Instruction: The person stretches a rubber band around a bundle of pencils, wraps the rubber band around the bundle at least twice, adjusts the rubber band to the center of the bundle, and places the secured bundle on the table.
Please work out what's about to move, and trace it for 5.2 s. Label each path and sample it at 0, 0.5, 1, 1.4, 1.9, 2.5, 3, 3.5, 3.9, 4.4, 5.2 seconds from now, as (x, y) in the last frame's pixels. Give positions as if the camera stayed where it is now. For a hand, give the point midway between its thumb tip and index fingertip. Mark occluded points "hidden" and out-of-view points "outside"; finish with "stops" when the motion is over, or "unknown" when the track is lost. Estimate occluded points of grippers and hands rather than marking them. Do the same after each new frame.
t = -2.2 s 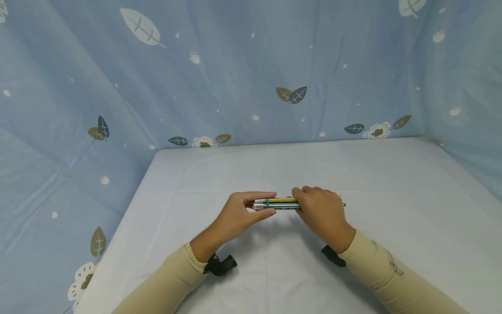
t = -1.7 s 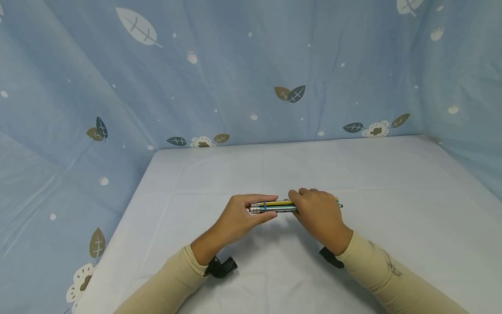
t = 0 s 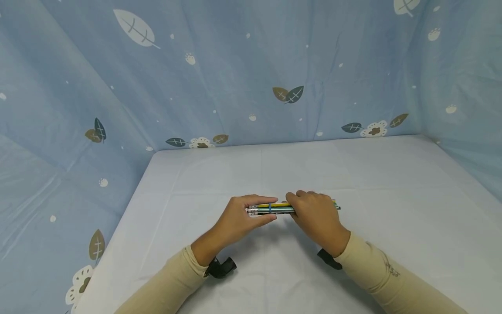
blue rubber band: (270, 208) (270, 210) (271, 211) (275, 204) (274, 207) (275, 209) (276, 212) (276, 211) (276, 213) (276, 217) (277, 218)
left hand: (276, 210) (278, 212) (279, 213) (272, 209) (275, 210) (277, 212) (279, 215) (276, 216) (277, 217) (280, 221) (280, 222)
right hand: (293, 209) (294, 210) (292, 211) (296, 207) (295, 210) (295, 211) (294, 213) (294, 213) (294, 215) (289, 217) (289, 218)

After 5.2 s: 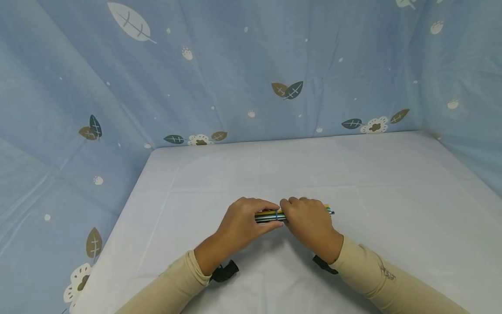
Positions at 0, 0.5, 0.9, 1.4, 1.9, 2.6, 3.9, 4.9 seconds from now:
bundle of pencils: (285, 215) (283, 216) (285, 215) (284, 214) (283, 211) (282, 214) (288, 200) (287, 212)
blue rubber band: (276, 215) (276, 217) (277, 216) (277, 215) (273, 211) (272, 216) (283, 200) (278, 211)
left hand: (279, 220) (281, 221) (277, 219) (268, 223) (265, 223) (274, 222) (258, 204) (252, 216)
right hand: (288, 216) (284, 219) (287, 214) (288, 213) (291, 207) (288, 212) (298, 203) (289, 217)

